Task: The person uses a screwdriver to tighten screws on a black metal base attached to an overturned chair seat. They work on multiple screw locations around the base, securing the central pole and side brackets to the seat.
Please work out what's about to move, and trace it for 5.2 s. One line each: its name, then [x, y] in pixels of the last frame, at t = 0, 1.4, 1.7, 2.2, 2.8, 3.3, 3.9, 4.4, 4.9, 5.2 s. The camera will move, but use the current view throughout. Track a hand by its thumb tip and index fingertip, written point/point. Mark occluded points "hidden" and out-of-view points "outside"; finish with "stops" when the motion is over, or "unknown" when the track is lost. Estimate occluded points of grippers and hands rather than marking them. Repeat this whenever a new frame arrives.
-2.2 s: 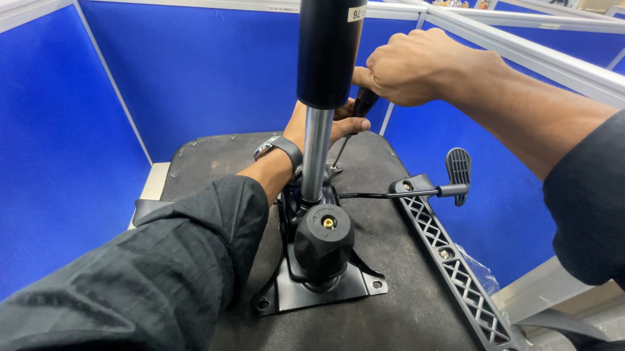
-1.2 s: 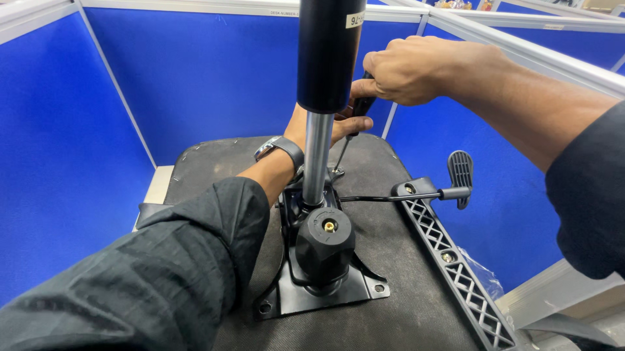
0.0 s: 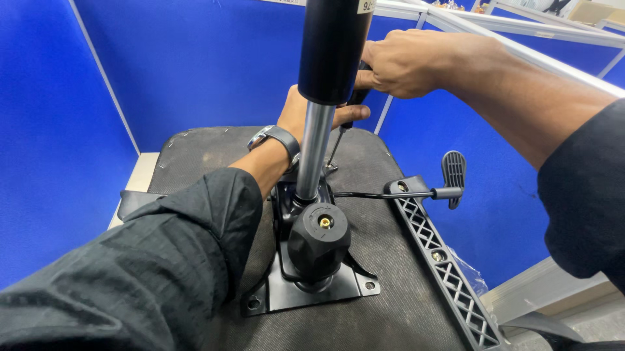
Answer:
left hand: [369, 116]/[356, 94] [367, 123]/[354, 100] [364, 124]/[347, 108] [362, 123]/[349, 111] [361, 126]/[342, 124] [358, 122]/[346, 115] [361, 123]/[355, 99] [363, 120]/[346, 105] [357, 118]/[345, 115] [365, 123]/[343, 112]
right hand: [360, 81]/[354, 69] [350, 83]/[355, 73] [343, 79]/[354, 70] [356, 102]/[356, 93] [348, 80]/[350, 78] [355, 98]/[352, 76] [349, 86]/[343, 76] [340, 82]/[351, 69] [345, 80]/[352, 75] [355, 80]/[368, 82]

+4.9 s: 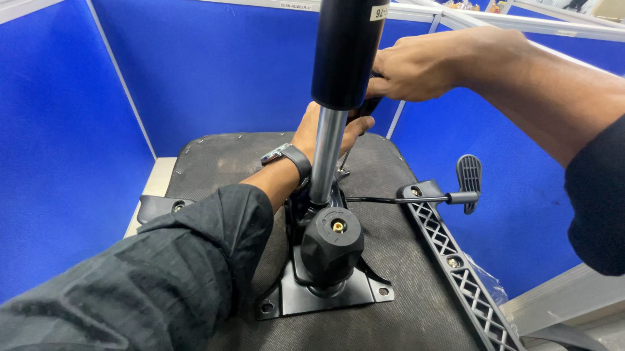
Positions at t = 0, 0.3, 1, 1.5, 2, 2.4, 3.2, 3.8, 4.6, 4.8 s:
left hand: [373, 122]/[360, 120] [381, 127]/[359, 116] [373, 128]/[363, 123] [382, 130]/[371, 113] [370, 123]/[365, 119] [373, 125]/[356, 126] [372, 121]/[355, 126] [367, 119]/[353, 131] [376, 123]/[350, 122] [376, 122]/[358, 119]
right hand: [362, 85]/[369, 80] [371, 85]/[384, 87] [373, 95]/[369, 78] [365, 90]/[393, 89] [374, 88]/[375, 81] [366, 74]/[379, 72] [381, 95]/[370, 73] [372, 95]/[369, 86] [369, 77]/[396, 80] [355, 84]/[366, 82]

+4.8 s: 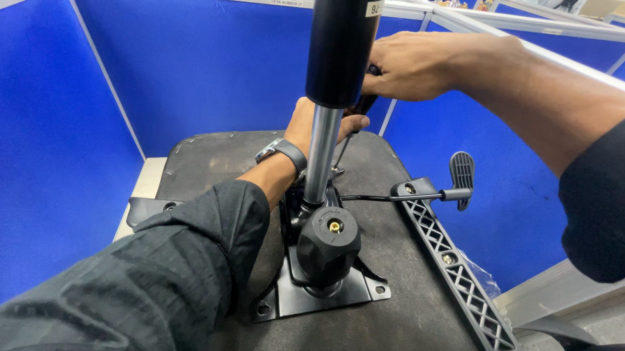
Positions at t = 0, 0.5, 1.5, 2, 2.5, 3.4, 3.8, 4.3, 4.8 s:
black-handled screwdriver: [361, 108] [356, 113] [352, 115] [350, 116] [352, 115] stops
left hand: [369, 122]/[351, 118] [364, 126]/[341, 130] [345, 124]/[345, 119] [360, 132]/[335, 134] [352, 129]/[341, 126] [364, 128]/[343, 129] [358, 121]/[339, 131] [364, 128]/[339, 122] [365, 130]/[342, 128]
right hand: [347, 83]/[358, 81] [374, 79]/[378, 87] [355, 94]/[386, 101] [369, 92]/[381, 98] [356, 95]/[363, 93] [366, 88]/[370, 91] [366, 80]/[372, 85] [380, 80]/[382, 87] [358, 92]/[367, 93]

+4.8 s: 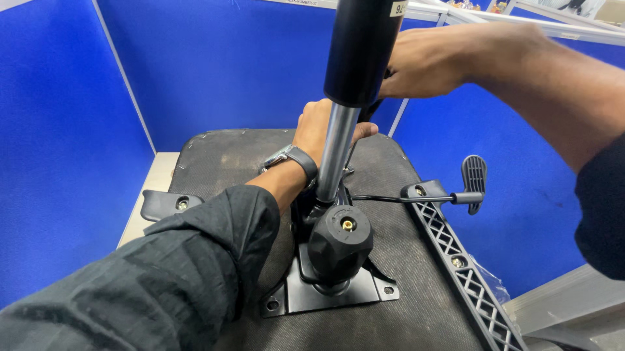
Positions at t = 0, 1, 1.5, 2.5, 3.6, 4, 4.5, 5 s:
left hand: [375, 129]/[352, 128] [371, 129]/[349, 139] [369, 127]/[369, 126] [382, 135]/[365, 124] [373, 130]/[371, 125] [370, 131]/[361, 131] [373, 134]/[355, 128] [375, 131]/[371, 122]
right hand: [370, 92]/[378, 93] [358, 102]/[374, 104] [371, 89]/[373, 86] [393, 109]/[381, 87] [357, 108]/[367, 100] [364, 98]/[381, 101] [393, 125]/[355, 99] [371, 115]/[369, 105]

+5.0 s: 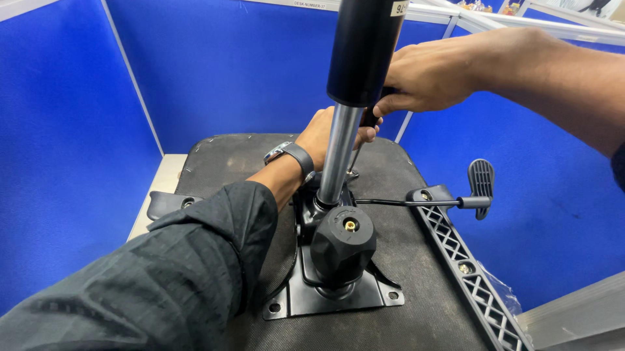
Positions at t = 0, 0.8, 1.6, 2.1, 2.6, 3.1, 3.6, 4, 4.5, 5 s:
left hand: [380, 135]/[376, 126] [380, 134]/[369, 112] [380, 138]/[367, 129] [391, 137]/[372, 115] [383, 137]/[358, 131] [376, 131]/[364, 127] [380, 135]/[347, 138] [376, 134]/[353, 136] [376, 134]/[352, 139] [378, 138]/[355, 133]
right hand: [376, 119]/[374, 109] [368, 109]/[367, 104] [387, 122]/[380, 103] [367, 111]/[380, 101] [371, 95]/[384, 100] [372, 100]/[392, 89] [387, 94]/[387, 92] [374, 98]/[387, 97] [366, 98]/[384, 99] [381, 92]/[382, 93]

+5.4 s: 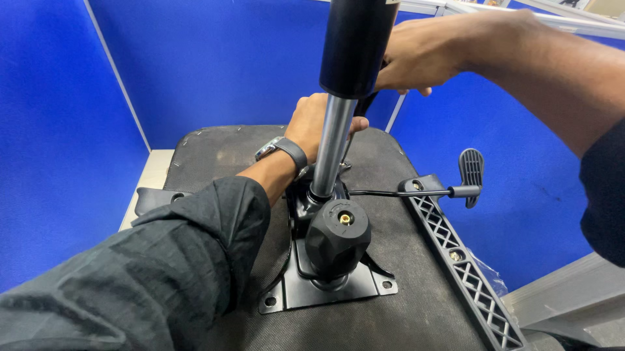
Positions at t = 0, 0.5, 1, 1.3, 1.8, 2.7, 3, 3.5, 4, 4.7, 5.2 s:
left hand: [364, 125]/[339, 137] [366, 121]/[342, 130] [376, 121]/[352, 119] [371, 120]/[348, 132] [369, 117]/[345, 128] [376, 122]/[353, 113] [374, 120]/[353, 117] [373, 128]/[348, 126] [371, 123]/[355, 123] [368, 129]/[350, 127] [377, 126]/[355, 121]
right hand: [369, 77]/[398, 86] [363, 82]/[372, 85] [382, 75]/[392, 83] [359, 94]/[365, 93] [363, 84]/[378, 88] [361, 81]/[366, 84] [365, 100]/[367, 96] [364, 87]/[382, 96] [349, 93]/[367, 97] [363, 89]/[378, 92] [367, 85]/[378, 87]

